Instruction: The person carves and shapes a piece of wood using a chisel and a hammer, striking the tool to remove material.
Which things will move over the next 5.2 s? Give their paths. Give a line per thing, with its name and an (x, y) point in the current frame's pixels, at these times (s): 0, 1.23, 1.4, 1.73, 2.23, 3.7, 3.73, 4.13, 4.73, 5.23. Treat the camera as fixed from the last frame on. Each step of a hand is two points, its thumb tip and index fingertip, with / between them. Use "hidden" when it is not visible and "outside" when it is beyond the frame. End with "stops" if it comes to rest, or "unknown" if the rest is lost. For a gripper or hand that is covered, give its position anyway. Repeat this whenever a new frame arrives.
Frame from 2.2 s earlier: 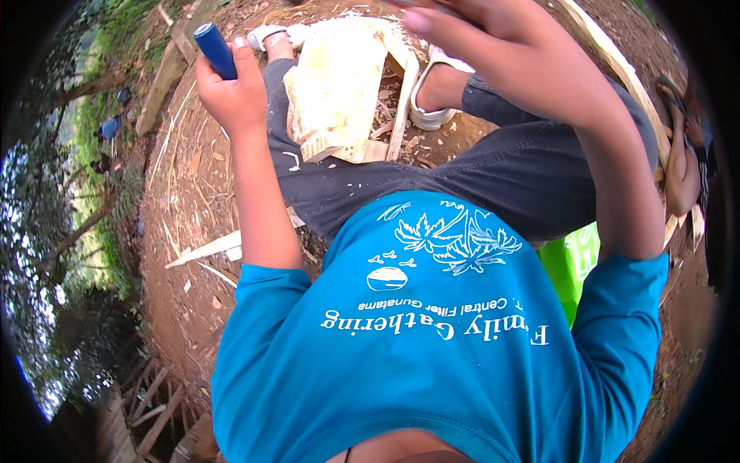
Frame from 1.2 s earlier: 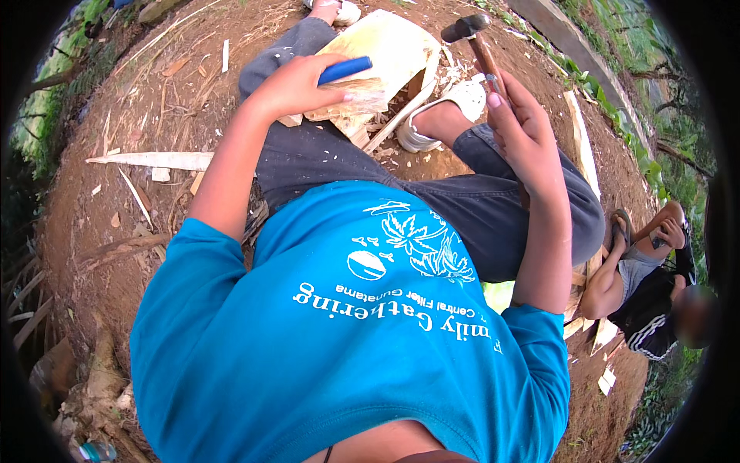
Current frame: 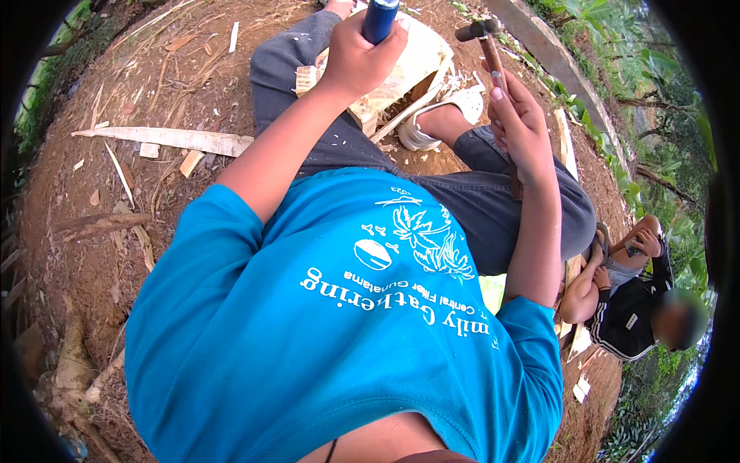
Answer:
blue-handled chisel: (376, 30) (360, 13) (361, 12) (363, 13) (362, 16) (361, 12) (363, 13) stops
wooden-handled hammer: (498, 79) (505, 9) outside (446, 2) outside (487, 18) (491, 18) (509, 9) (489, 12) (492, 30)
left hand: (392, 31)/(386, 40) (384, 7)/(377, 1) (383, 8)/(377, 2) (381, 8)/(372, 12) (391, 12)/(374, 30) (383, 1)/(378, 6) outside/(382, 3) (395, 7)/(381, 21) (396, 16)/(384, 27) (397, 9)/(381, 26)
right hand: (495, 87)/(485, 68) (466, 11)/outside (464, 5)/outside (448, 10)/(442, 2) (453, 1)/outside (487, 24)/outside (490, 24)/outside (508, 4)/outside (476, 20)/outside (479, 45)/(462, 18)

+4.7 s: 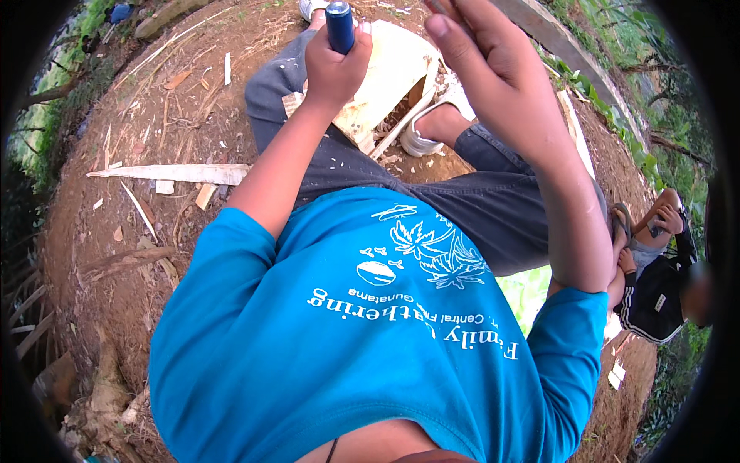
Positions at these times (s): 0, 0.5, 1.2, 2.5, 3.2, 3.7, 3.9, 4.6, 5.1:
blue-handled chisel: (341, 41) (338, 37) (349, 47) (327, 42) (305, 61) (308, 63) (318, 68) (318, 66) (300, 59)
wooden-handled hammer: (446, 14) (458, 31) (455, 33) (472, 67) (456, 77) (448, 76) (433, 70) (379, 68) (407, 62)
left hand: (368, 31)/(359, 44) (366, 25)/(355, 44) (375, 40)/(363, 53) (355, 23)/(340, 45) (328, 33)/(315, 58) (333, 42)/(323, 64) (342, 51)/(334, 68) (338, 48)/(338, 58) (327, 39)/(322, 57)
right hand: (432, 27)/(412, 1) (445, 52)/(426, 25) (441, 61)/(430, 23) (472, 79)/(454, 44) (460, 101)/(444, 67) (451, 100)/(438, 66) (438, 99)/(425, 56) (391, 92)/(373, 60) (414, 97)/(399, 52)

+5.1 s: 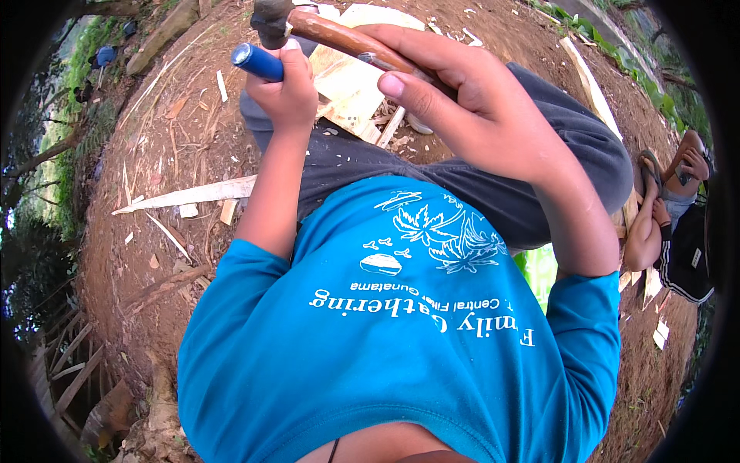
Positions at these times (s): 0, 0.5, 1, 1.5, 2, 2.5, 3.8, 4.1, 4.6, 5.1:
wooden-handled hammer: (365, 52) (316, 33) (311, 47) (301, 19) (321, 45) (340, 38) (323, 28) (348, 30) (349, 34) (306, 53)
left hand: (294, 43)/(295, 62) (301, 48)/(303, 60) (307, 47)/(306, 48) (307, 48)/(309, 63) (304, 51)/(307, 70) (281, 49)/(279, 70) (307, 49)/(304, 68) (296, 51)/(290, 72) (282, 50)/(280, 73) (286, 56)/(285, 68)
right hand: (381, 89)/(357, 42) (348, 80)/(326, 48) (331, 72)/(312, 45) (327, 60)/(293, 25) (346, 71)/(320, 43) (366, 72)/(335, 38) (343, 66)/(313, 28) (366, 68)/(332, 24) (365, 66)/(330, 22) (346, 94)/(303, 69)

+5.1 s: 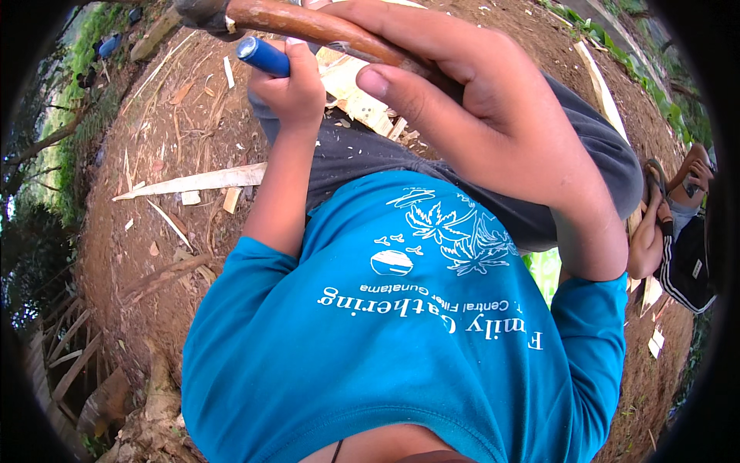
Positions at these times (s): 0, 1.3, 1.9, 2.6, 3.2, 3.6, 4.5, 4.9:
blue-handled chisel: (277, 65) (271, 69) (286, 63) (293, 60) (275, 59) (273, 60) (292, 84) (281, 61)
wooden-handled hammer: (338, 37) (379, 57) (323, 33) (326, 19) (368, 23) (348, 25) (332, 53) (395, 29)
left hand: (299, 43)/(299, 55) (288, 41)/(285, 59) (305, 40)/(307, 54) (312, 40)/(311, 59) (293, 33)/(294, 56) (290, 33)/(291, 57) (309, 60)/(305, 82) (301, 34)/(299, 57)
right hand: (380, 85)/(332, 54) (393, 96)/(372, 44) (358, 74)/(330, 49) (358, 55)/(319, 25) (386, 54)/outside (369, 55)/(320, 26) (362, 86)/(327, 37) (405, 68)/(384, 18)

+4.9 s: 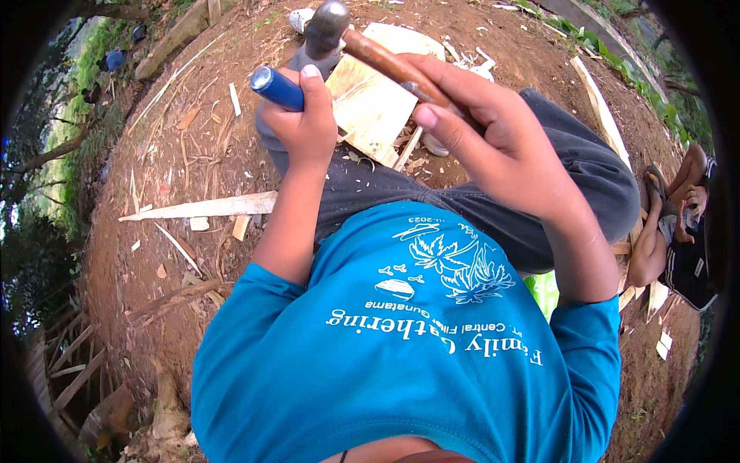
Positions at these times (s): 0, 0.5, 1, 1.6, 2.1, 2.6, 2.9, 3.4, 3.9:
blue-handled chisel: (293, 97) (301, 90) (306, 93) (302, 95) (316, 93) (314, 104) (309, 106) (324, 106) (301, 109)
wooden-handled hammer: (407, 78) (363, 81) (364, 82) (406, 91) (361, 87) (423, 60) (440, 81) (390, 94) (483, 94)
left hand: (312, 71)/(310, 93) (317, 67)/(316, 73) (322, 73)/(325, 89) (321, 74)/(319, 92) (333, 76)/(331, 70) (332, 80)/(328, 105) (325, 76)/(323, 98) (340, 81)/(340, 87) (315, 68)/(312, 97)
right hand: (417, 119)/(396, 64) (390, 113)/(355, 68) (384, 118)/(352, 59) (414, 127)/(390, 70) (391, 119)/(358, 81) (434, 101)/(411, 35) (447, 116)/(422, 56) (410, 127)/(379, 78) (486, 122)/(471, 78)

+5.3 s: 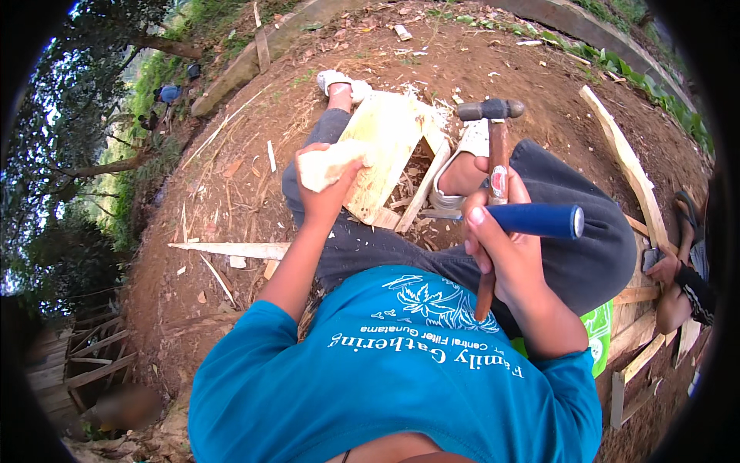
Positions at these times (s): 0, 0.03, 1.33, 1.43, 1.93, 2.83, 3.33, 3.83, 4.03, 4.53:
blue-handled chisel: (503, 218) (502, 219) (511, 122) (510, 86) (483, 47) (514, 96) (483, 84) stops
wooden-handled hammer: (498, 179) (497, 180) (490, 69) (489, 35) (468, 6) (509, 48) (474, 40) stops
small carved wood piece: (331, 164) (328, 163) (351, 162) (352, 164) (353, 167) (365, 183) (358, 175) stops
left hand: (353, 163)/(326, 144) (351, 162)/(324, 145) (360, 173)/(340, 151) (358, 175)/(340, 152) (367, 173)/(343, 144) (377, 189)/(353, 148) (373, 179)/(350, 142) stops
right hand: (466, 210)/(477, 163) (465, 210)/(476, 163) (460, 121)/(462, 43) (471, 86)/(458, 17) (462, 33)/outside (481, 72)/(502, 37) (452, 70)/(471, 34) stops

